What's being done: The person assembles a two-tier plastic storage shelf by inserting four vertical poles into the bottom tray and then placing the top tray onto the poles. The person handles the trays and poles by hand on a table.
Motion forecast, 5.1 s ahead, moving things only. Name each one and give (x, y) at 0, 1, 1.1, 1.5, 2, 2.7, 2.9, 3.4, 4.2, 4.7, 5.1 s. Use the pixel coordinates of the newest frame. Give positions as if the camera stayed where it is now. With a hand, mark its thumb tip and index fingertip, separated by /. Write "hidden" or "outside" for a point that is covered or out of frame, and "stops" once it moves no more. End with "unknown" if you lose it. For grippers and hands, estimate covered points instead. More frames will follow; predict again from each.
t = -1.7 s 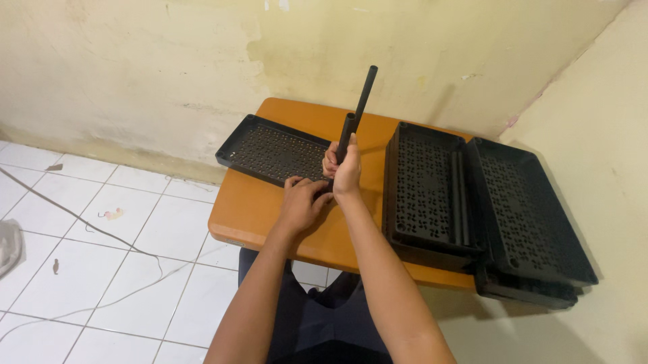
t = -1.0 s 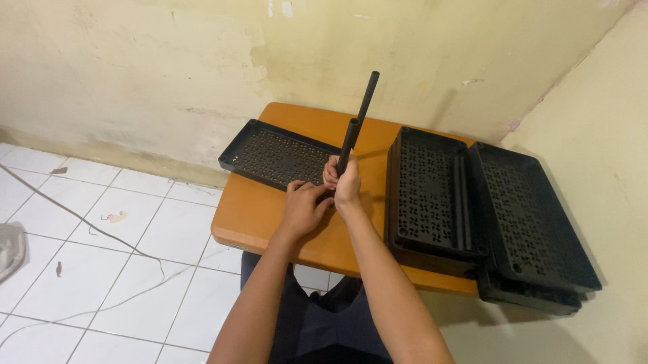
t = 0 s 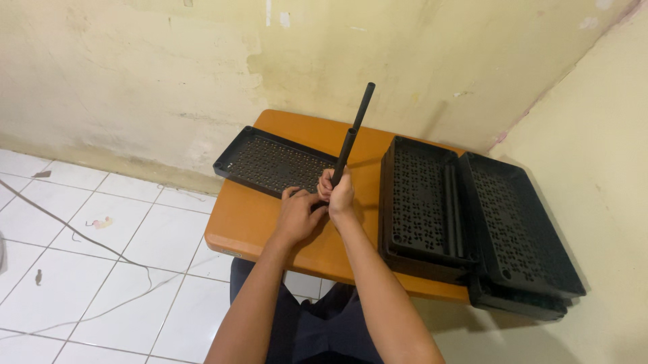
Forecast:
black plastic pole: (450, 210) (450, 210) (450, 210) (450, 210) (450, 210) (450, 210) (442, 205) (434, 201) (407, 187) (332, 198) (276, 186)
left hand: (325, 208)/(324, 202) (316, 202)/(320, 197) (308, 197)/(313, 193) (302, 194)/(304, 183) (331, 196)/(334, 179) (454, 238)/(471, 229) (450, 237)/(470, 230) (437, 228)/(457, 223) (409, 152)/(420, 157) (312, 133)/(322, 129) (274, 162)/(281, 170)
right hand: (346, 162)/(332, 186) (343, 187)/(326, 189) (344, 187)/(328, 190) (340, 191)/(338, 179) (361, 224)/(362, 198) (476, 248)/(477, 227) (482, 247)/(482, 227) (474, 233)/(473, 217) (448, 220)/(450, 206) (353, 242)/(353, 219) (304, 219)/(305, 203)

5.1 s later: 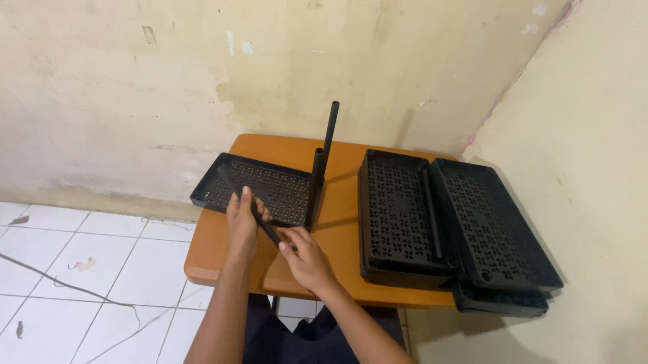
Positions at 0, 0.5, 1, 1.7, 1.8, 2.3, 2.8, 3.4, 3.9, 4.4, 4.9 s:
black perforated plastic tray: (259, 191) (261, 191) (264, 193) (270, 199) (270, 200) (270, 194) stops
black plastic pole: (314, 188) (321, 186) (337, 164) (341, 161) (341, 161) (337, 131) (332, 124) stops
black plastic pole: (253, 210) (248, 227) (249, 243) (195, 231) (192, 236) (218, 253) (239, 257) (256, 239) (273, 206) (300, 189) (308, 199)
left hand: (245, 187)/(254, 195) (246, 200)/(249, 203) (258, 213)/(260, 217) (213, 218)/(216, 199) (209, 226)/(213, 206) (243, 241)/(243, 234) (263, 240)/(258, 238) (272, 216)/(275, 222) (262, 179)/(277, 181) (286, 194)/(296, 189) (279, 245)/(283, 230)
right hand: (279, 241)/(279, 226) (281, 231)/(281, 216) (302, 217)/(303, 205) (262, 252)/(261, 224) (256, 257)/(255, 227) (285, 229)/(288, 212) (297, 232)/(296, 207) (301, 227)/(302, 203) (283, 256)/(275, 238) (286, 219)/(290, 212) (290, 223)/(294, 213)

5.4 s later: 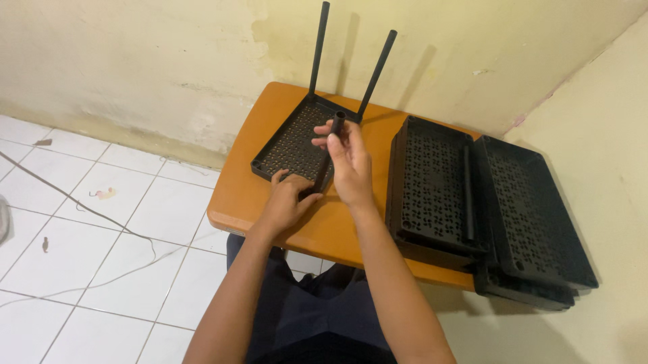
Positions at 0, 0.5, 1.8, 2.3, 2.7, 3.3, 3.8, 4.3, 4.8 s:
right hand: (332, 136)/(328, 125) (343, 108)/(329, 126) (342, 110)/(324, 127) (351, 111)/(327, 135) (347, 119)/(324, 142) (350, 114)/(331, 147) (349, 125)/(329, 157) (343, 132)/(323, 160) (342, 132)/(325, 165)

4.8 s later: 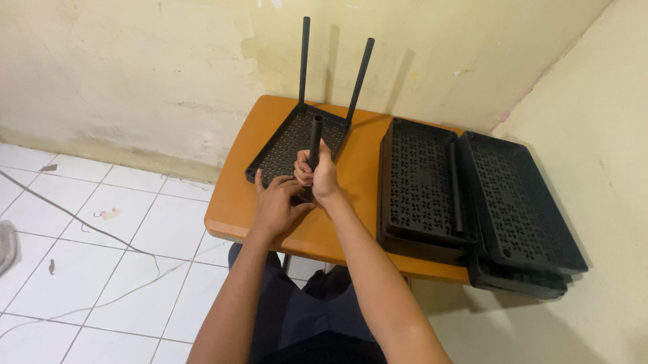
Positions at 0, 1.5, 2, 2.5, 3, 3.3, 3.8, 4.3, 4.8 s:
right hand: (325, 137)/(312, 170) (298, 137)/(306, 159) (297, 145)/(313, 167) (298, 149)/(304, 171) (295, 156)/(310, 177) (296, 158)/(306, 177) (300, 161)/(303, 178) (297, 160)/(310, 180) (300, 162)/(305, 185)

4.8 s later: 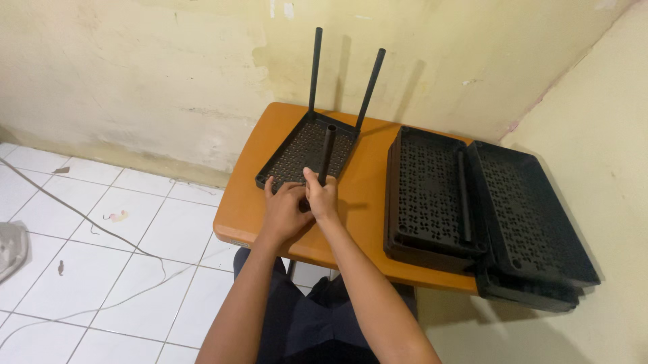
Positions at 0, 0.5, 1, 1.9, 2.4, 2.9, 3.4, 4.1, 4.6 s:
black perforated plastic tray: (308, 158) (306, 159) (307, 156) (303, 159) (296, 162) stops
black plastic pole: (371, 90) (371, 90) (362, 88) (334, 75) (309, 73) (296, 72) (296, 68) (290, 70) (290, 70)
black plastic pole: (324, 167) (325, 167) (334, 164) (348, 156) (360, 148) (360, 145) (366, 141) (371, 135) (371, 135)
left hand: (318, 212)/(310, 199) (315, 212)/(310, 198) (315, 211)/(309, 203) (317, 210)/(318, 199) (333, 217)/(330, 193) (311, 208)/(313, 193) (284, 193)/(281, 180) (295, 199)/(286, 176) (360, 203)/(365, 195)
right hand: (307, 169)/(312, 191) (306, 172)/(312, 191) (318, 180)/(318, 180) (333, 171)/(334, 171) (343, 166)/(346, 167) (327, 190)/(358, 166) (311, 210)/(312, 192) (308, 254)/(308, 225) (417, 222)/(419, 204)

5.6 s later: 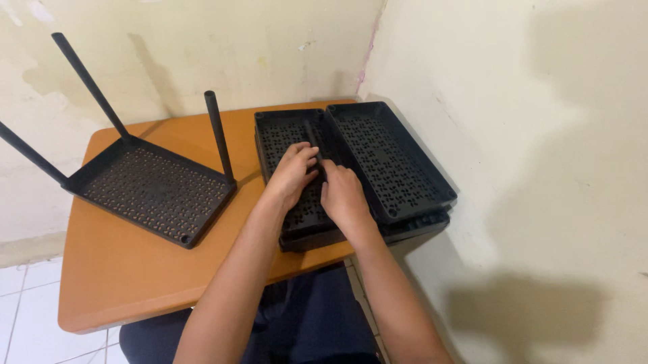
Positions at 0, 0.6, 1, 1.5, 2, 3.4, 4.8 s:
black perforated plastic tray: (152, 189) (152, 189) (152, 189) (152, 189) (152, 189) (139, 192) (138, 195)
black plastic pole: (320, 158) (171, 171) (80, 204) (99, 203) (119, 197) (133, 203) (133, 208)
left hand: (314, 147)/(309, 143) (139, 136)/(157, 118) (36, 180)/(57, 170) (58, 184)/(80, 175) (71, 183)/(113, 185) (158, 251)/(152, 243) (161, 253)/(152, 240)
right hand: (326, 184)/(323, 162) (283, 257)/(279, 245) (320, 271)/(317, 259) (286, 274)/(280, 263) (100, 190)/(92, 156) (103, 197)/(99, 176) (106, 174)/(93, 163)

